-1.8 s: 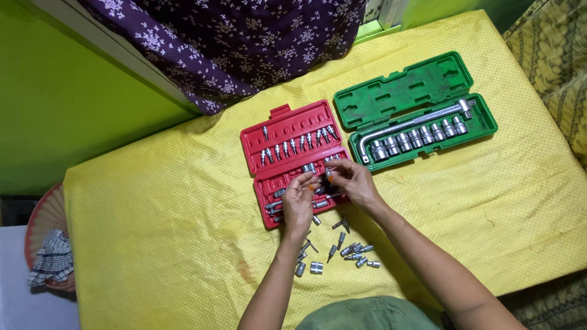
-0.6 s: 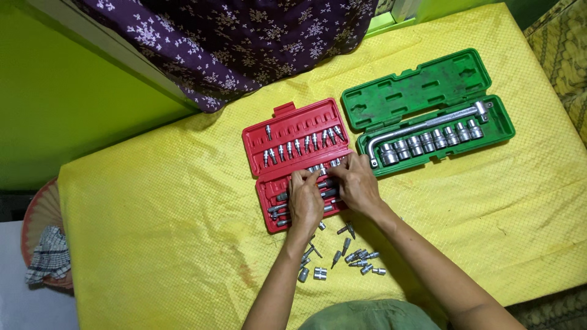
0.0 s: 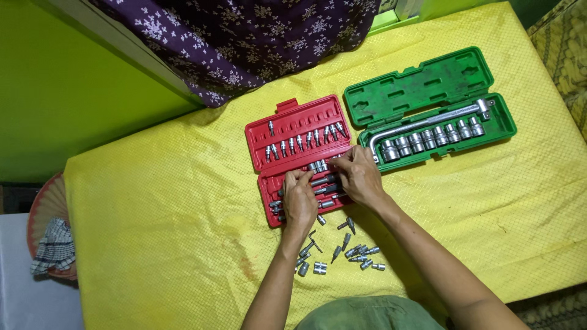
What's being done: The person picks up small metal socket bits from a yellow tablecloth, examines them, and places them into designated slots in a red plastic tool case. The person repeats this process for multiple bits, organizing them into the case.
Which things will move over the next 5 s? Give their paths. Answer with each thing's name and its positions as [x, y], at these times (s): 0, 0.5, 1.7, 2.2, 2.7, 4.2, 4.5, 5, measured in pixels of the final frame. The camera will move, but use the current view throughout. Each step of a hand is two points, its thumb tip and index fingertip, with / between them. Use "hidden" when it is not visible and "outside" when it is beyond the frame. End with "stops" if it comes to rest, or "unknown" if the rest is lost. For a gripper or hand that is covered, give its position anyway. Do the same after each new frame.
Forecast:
left hand: [303, 187]/[310, 174] [308, 186]/[312, 174] [306, 184]/[311, 175] [297, 185]/[298, 173] [297, 186]/[297, 175] [314, 182]/[317, 175] [302, 184]/[304, 175] [304, 185]/[303, 176]
right hand: [339, 171]/[332, 162] [330, 172]/[325, 164] [319, 176]/[325, 169] [325, 172]/[316, 164] [321, 177]/[322, 167] [327, 169]/[321, 164] [331, 170]/[330, 163] [319, 169]/[328, 165]

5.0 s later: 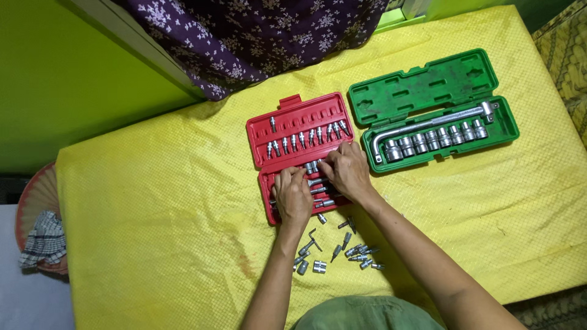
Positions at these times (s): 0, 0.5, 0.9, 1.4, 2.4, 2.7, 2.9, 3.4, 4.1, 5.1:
chrome socket bit with dark tip: [352, 225] [352, 225] [352, 225] [350, 227] [342, 251] [339, 252] [343, 258] [346, 261] [344, 255] [345, 252]
left hand: [304, 181]/[303, 172] [303, 182]/[302, 172] [304, 201]/[307, 192] [321, 246]/[326, 237] [339, 257]/[339, 247] [333, 256]/[333, 254] [342, 269]/[338, 262] [334, 264]/[339, 263] [339, 256]/[337, 251] [347, 264]/[345, 251]
right hand: [321, 165]/[329, 161] [332, 170]/[326, 166] [351, 187]/[346, 184] [350, 237]/[351, 223] [344, 243]/[344, 244] [350, 250]/[344, 247] [353, 250]/[346, 250] [357, 251]/[347, 255] [349, 252]/[346, 250] [354, 241]/[356, 261]

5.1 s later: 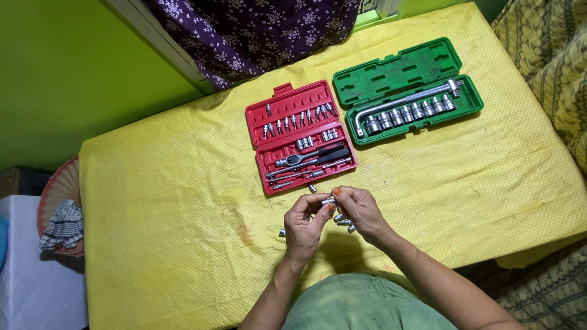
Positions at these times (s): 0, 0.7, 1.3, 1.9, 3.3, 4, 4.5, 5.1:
chrome socket bit with dark tip: [328, 201] [317, 195] [330, 204] [328, 199] [327, 204] [323, 201] [318, 205] [323, 200]
left hand: [330, 208]/[328, 197] [319, 197]/[318, 186] [332, 209]/[323, 184] [323, 202]/[325, 197] [321, 207]/[318, 204] [317, 201]/[315, 213] [309, 198]/[315, 213] [315, 203]/[317, 206]
right hand: [336, 189]/[340, 210] [327, 207]/[324, 203] [329, 192]/[330, 194] [334, 190]/[331, 193] [331, 192]/[325, 201] [330, 197]/[326, 200] [327, 205]/[325, 200] [325, 205]/[321, 197]

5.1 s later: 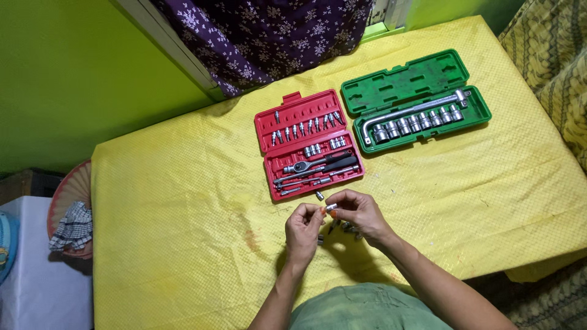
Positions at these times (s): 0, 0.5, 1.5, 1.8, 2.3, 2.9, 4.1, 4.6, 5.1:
chrome socket bit with dark tip: [330, 207] [321, 202] [313, 164] [309, 159] [293, 116] [277, 118] stops
chrome socket bit with dark tip: [319, 195] [319, 195] [319, 195] [319, 195] [319, 195] [319, 195] [312, 202] [314, 218] [309, 220]
left hand: [322, 209]/[324, 212] [313, 201]/[313, 209] [316, 180]/[314, 161] [310, 170]/[309, 164] [279, 148]/[279, 131] [275, 148]/[276, 132] [309, 221]/[309, 214] [314, 222]/[314, 213] [306, 218]/[309, 227]
right hand: [332, 212]/[328, 203] [332, 199]/[323, 199] [317, 172]/[312, 160] [317, 169]/[313, 166] [296, 126]/[293, 118] [280, 124]/[278, 117] [318, 207]/[323, 200] [323, 219]/[318, 211] [319, 219]/[315, 217]

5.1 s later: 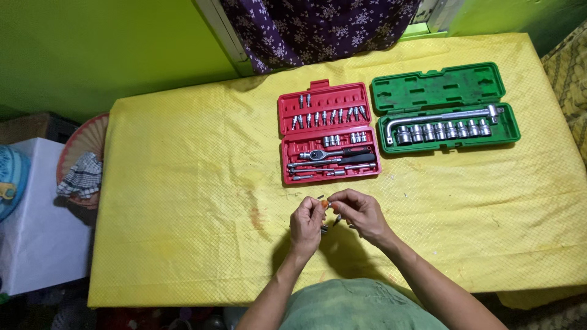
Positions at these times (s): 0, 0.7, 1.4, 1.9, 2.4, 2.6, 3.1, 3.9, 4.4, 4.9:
chrome socket bit with dark tip: [327, 204] [342, 207] [337, 208] [342, 205] [339, 208] [344, 207] [341, 205] [344, 202] stops
left hand: [322, 202]/[323, 211] [338, 209]/[336, 208] [330, 206]/[337, 219] [338, 206]/[334, 205] [332, 202]/[329, 216] [339, 204]/[332, 221] [337, 202]/[337, 210] [337, 206]/[340, 202] [339, 209]/[341, 205] [343, 208]/[341, 207]
right hand: [336, 205]/[331, 202] [345, 197]/[341, 204] [344, 202]/[340, 206] [346, 198]/[342, 205] [345, 209]/[342, 207] [347, 202]/[343, 208] [348, 202]/[343, 206] [350, 204]/[347, 197] [355, 199]/[350, 194] [353, 198]/[346, 193]

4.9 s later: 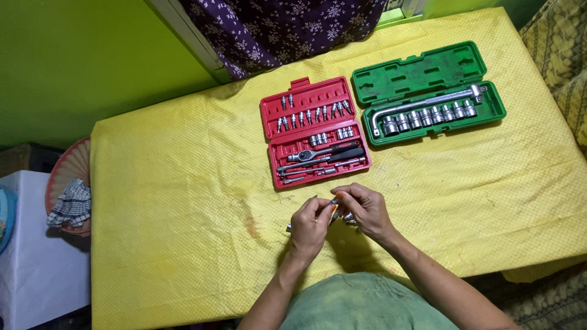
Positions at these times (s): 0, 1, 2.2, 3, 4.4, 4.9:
left hand: [331, 207]/[329, 205] [326, 201]/[329, 214] [326, 206]/[324, 214] [320, 201]/[327, 215] [322, 197]/[330, 210] [328, 201]/[325, 199]
right hand: [340, 195]/[333, 191] [339, 201]/[335, 199] [342, 196]/[333, 199] [339, 199]/[330, 202] [336, 209]/[331, 205] [336, 207]/[331, 200]

